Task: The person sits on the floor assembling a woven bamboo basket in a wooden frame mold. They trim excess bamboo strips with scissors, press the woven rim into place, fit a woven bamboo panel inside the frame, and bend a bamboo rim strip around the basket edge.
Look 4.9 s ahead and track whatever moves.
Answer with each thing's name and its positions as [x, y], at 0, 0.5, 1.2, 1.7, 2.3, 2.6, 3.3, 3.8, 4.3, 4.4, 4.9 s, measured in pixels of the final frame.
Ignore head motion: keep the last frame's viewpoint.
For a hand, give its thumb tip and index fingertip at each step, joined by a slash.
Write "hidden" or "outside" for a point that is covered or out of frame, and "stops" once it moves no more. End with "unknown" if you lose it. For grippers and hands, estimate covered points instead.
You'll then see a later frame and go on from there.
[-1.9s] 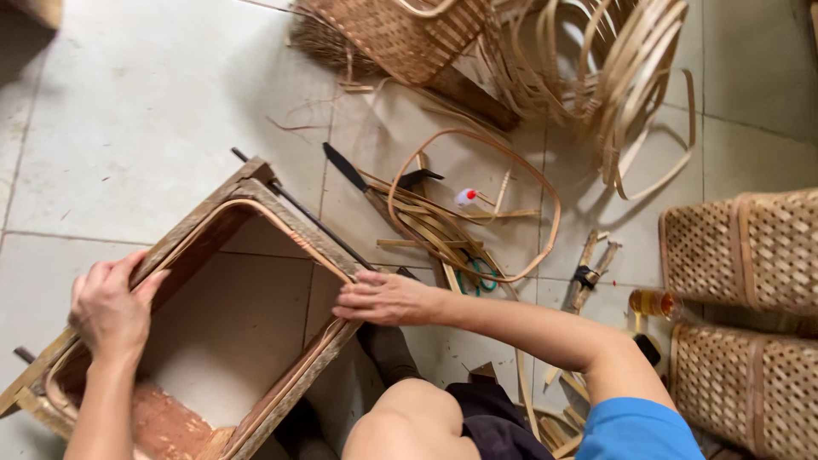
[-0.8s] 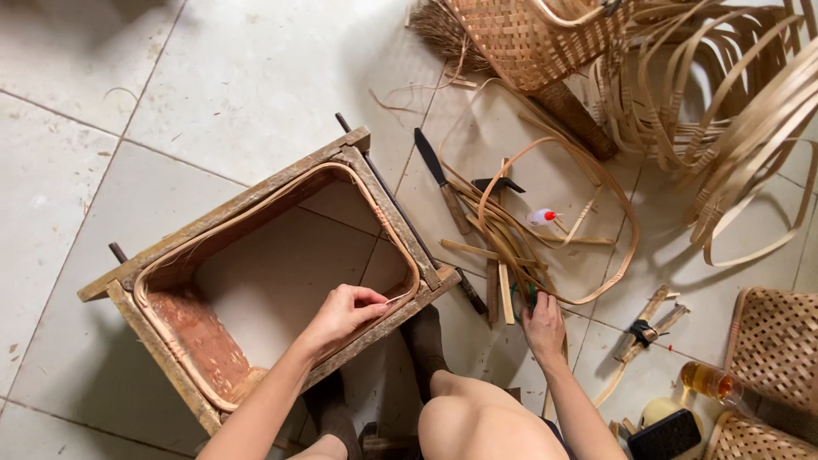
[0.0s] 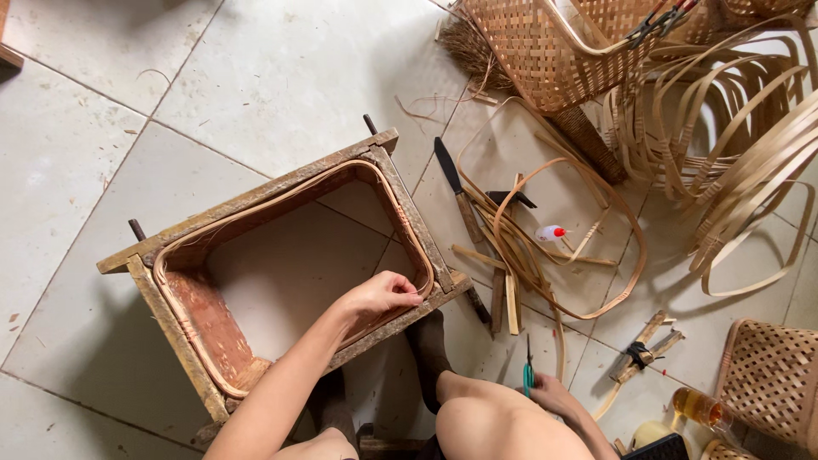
green-handled scissors: [528, 367] [522, 358] [445, 273] [416, 338] [403, 321] [410, 247] [410, 244] [410, 243] [410, 244] [411, 243] [430, 210]
bunch of thin bamboo trimmings: hidden hidden [396, 260] [335, 278] [254, 259] [364, 215] [365, 209] [361, 210] [363, 208] [363, 207] [352, 213]
left hand: [419, 300]/[414, 301] [425, 285]/[420, 281] [384, 268]/[391, 282] [332, 273]/[345, 282] [251, 231]/[265, 241] [370, 178]/[367, 184] [392, 175]/[379, 180] [387, 178]/[379, 183] [376, 183]/[360, 193] [372, 186]/[361, 191] [347, 200]/[353, 205]
right hand: [517, 387]/[519, 385] [517, 353]/[505, 357] [433, 257]/[444, 298] [410, 357]/[435, 307] [396, 334]/[417, 313] [407, 242]/[423, 237] [408, 249]/[422, 241] [408, 248]/[420, 239] [407, 250]/[420, 239] [408, 250]/[421, 240] [423, 223]/[444, 200]

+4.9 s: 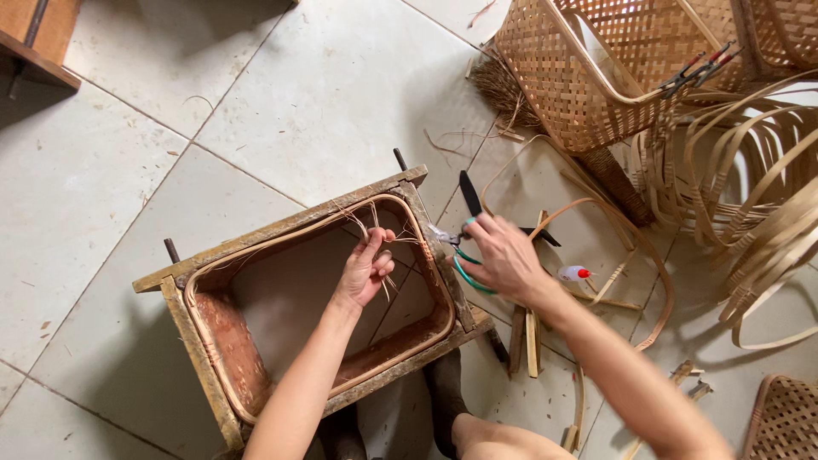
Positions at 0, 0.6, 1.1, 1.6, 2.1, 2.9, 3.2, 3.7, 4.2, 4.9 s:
green-handled scissors: [460, 252] [442, 235] [395, 207] [427, 207] [430, 210] [399, 209] [398, 212] [407, 211] [399, 214] [351, 220]
bunch of thin bamboo trimmings: [380, 245] [357, 256] [379, 256] [370, 222] [368, 224] [368, 241] [367, 240] [370, 249] [366, 251] [361, 260]
left hand: [375, 233]/[381, 237] [356, 250]/[364, 261] [387, 262]/[387, 264] [355, 201]/[356, 221] [356, 211]/[359, 214] [347, 220]/[353, 212] [350, 214]/[351, 222] [344, 217]/[351, 220] [338, 225]/[351, 231] [339, 247]/[358, 249]
right hand: [450, 260]/[472, 238] [443, 244]/[457, 229] [381, 226]/[417, 202] [411, 226]/[453, 204] [413, 226]/[455, 211] [383, 224]/[421, 206] [384, 226]/[420, 208] [394, 225]/[430, 211] [383, 228]/[419, 211] [340, 238]/[371, 226]

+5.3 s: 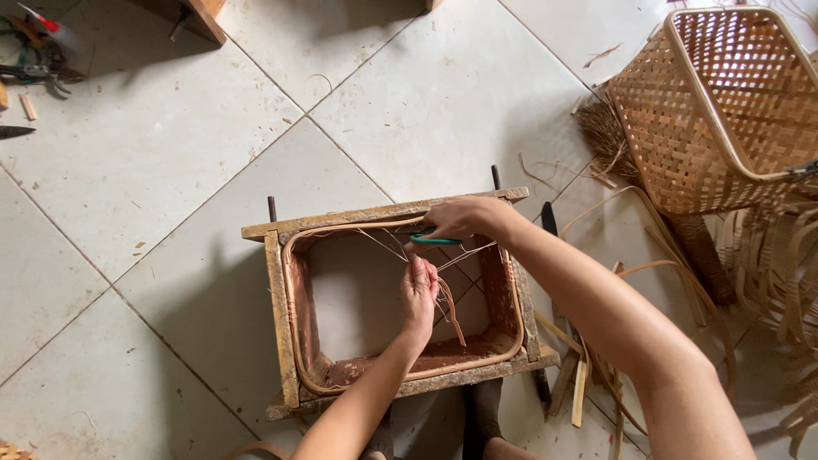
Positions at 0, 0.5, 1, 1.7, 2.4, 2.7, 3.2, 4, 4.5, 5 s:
green-handled scissors: [426, 235] [400, 232] [402, 239] [525, 246] [529, 265] [526, 271] [517, 247] [451, 254] [448, 264] [436, 263]
bunch of thin bamboo trimmings: [435, 277] [429, 286] [472, 299] [422, 271] [440, 268] [435, 276] [411, 323] [372, 312] [329, 257] [325, 263]
left hand: [416, 261]/[431, 275] [414, 270]/[429, 282] [473, 302]/[481, 322] [398, 242]/[413, 254] [438, 258]/[445, 285] [445, 272]/[449, 298] [413, 316]/[420, 349] [393, 315]/[410, 330] [309, 226]/[318, 231] [309, 241]/[321, 237]
right hand: [408, 255]/[448, 245] [385, 249]/[422, 240] [386, 255]/[417, 242] [518, 264]/[534, 219] [541, 258]/[547, 243] [535, 268]/[549, 256] [516, 251]/[542, 241] [439, 262]/[459, 252] [438, 274]/[458, 266] [424, 272]/[443, 267]

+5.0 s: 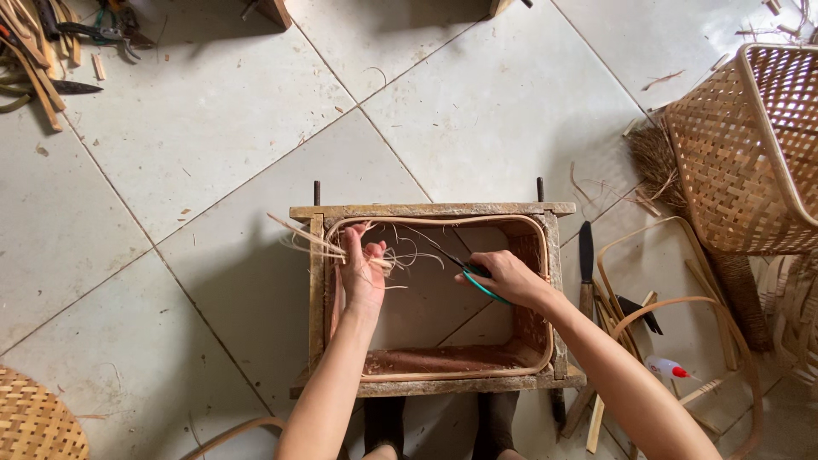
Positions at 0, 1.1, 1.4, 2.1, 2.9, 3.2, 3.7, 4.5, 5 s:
green-handled scissors: [470, 272] [442, 243] [447, 232] [443, 236] [437, 238] [385, 272] [356, 238] [374, 284] [519, 276]
bunch of thin bamboo trimmings: [360, 257] [364, 274] [366, 277] [382, 256] [397, 286] [396, 300] [417, 250] [447, 268] [374, 272]
left hand: [348, 233]/[360, 231] [362, 258]/[383, 268] [362, 259]/[381, 270] [376, 227]/[386, 250] [399, 264]/[404, 281] [407, 275]/[406, 269] [414, 271]/[415, 273] [427, 279]/[425, 283] [363, 265]/[358, 268]
right hand: [458, 279]/[477, 277] [427, 255]/[459, 253] [430, 246]/[467, 239] [426, 257]/[464, 238] [423, 243]/[449, 235] [393, 280]/[407, 244] [360, 279]/[361, 267] [368, 269]/[382, 270] [505, 280]/[516, 283]

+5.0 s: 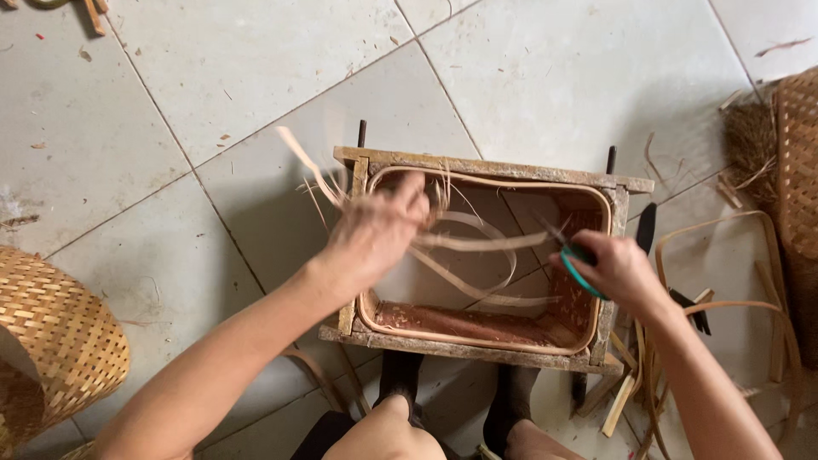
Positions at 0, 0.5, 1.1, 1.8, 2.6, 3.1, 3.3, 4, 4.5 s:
green-handled scissors: [571, 256] [540, 300] [516, 351] [469, 366] [452, 362] [427, 368] [397, 348] [370, 315] [408, 362]
bunch of thin bamboo trimmings: [415, 230] [406, 324] [403, 329] [394, 329] [396, 320] [425, 272] [451, 269] [469, 262] [470, 245]
left hand: [405, 220]/[399, 223] [373, 321]/[375, 326] [382, 333]/[383, 322] [377, 331]/[383, 320] [386, 320]/[381, 316] [412, 278]/[407, 281] [432, 284]/[428, 278] [451, 275]/[446, 267] [458, 259]/[454, 256]
right hand: [554, 258]/[565, 262] [529, 306]/[552, 300] [515, 362]/[525, 345] [460, 366]/[485, 343] [449, 368]/[431, 329] [418, 391]/[425, 394] [376, 354]/[381, 373] [352, 308]/[356, 319] [386, 389]/[386, 391]

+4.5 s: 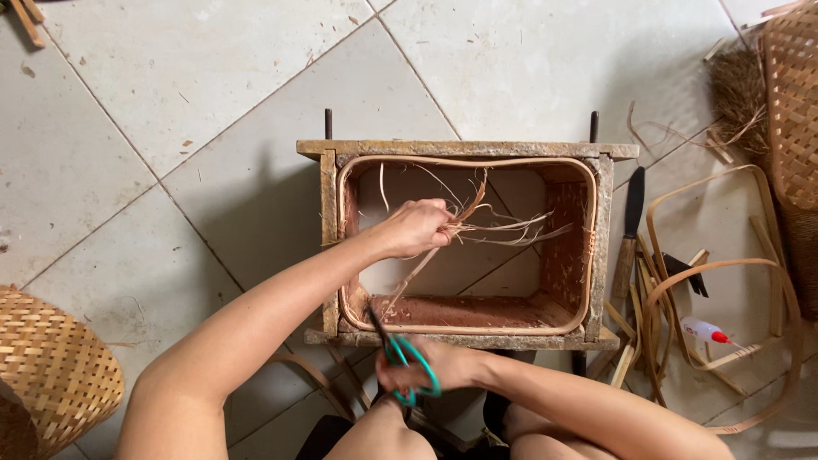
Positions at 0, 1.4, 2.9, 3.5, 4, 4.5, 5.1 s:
green-handled scissors: [399, 354] [436, 335] [445, 371] [413, 351] [402, 350] [523, 304] [507, 256]
bunch of thin bamboo trimmings: [455, 226] [451, 231] [383, 309] [393, 308] [396, 310] [389, 208] [388, 215]
left hand: [444, 241]/[439, 239] [439, 239]/[437, 236] [384, 299]/[374, 308] [384, 300]/[376, 305] [384, 297]/[374, 302] [391, 183]/[402, 195] [393, 197]/[396, 216]
right hand: [378, 385]/[379, 386] [420, 358]/[459, 327] [438, 394]/[465, 349] [398, 359]/[446, 344] [390, 360]/[433, 338] [502, 317]/[527, 320] [490, 259]/[513, 267]

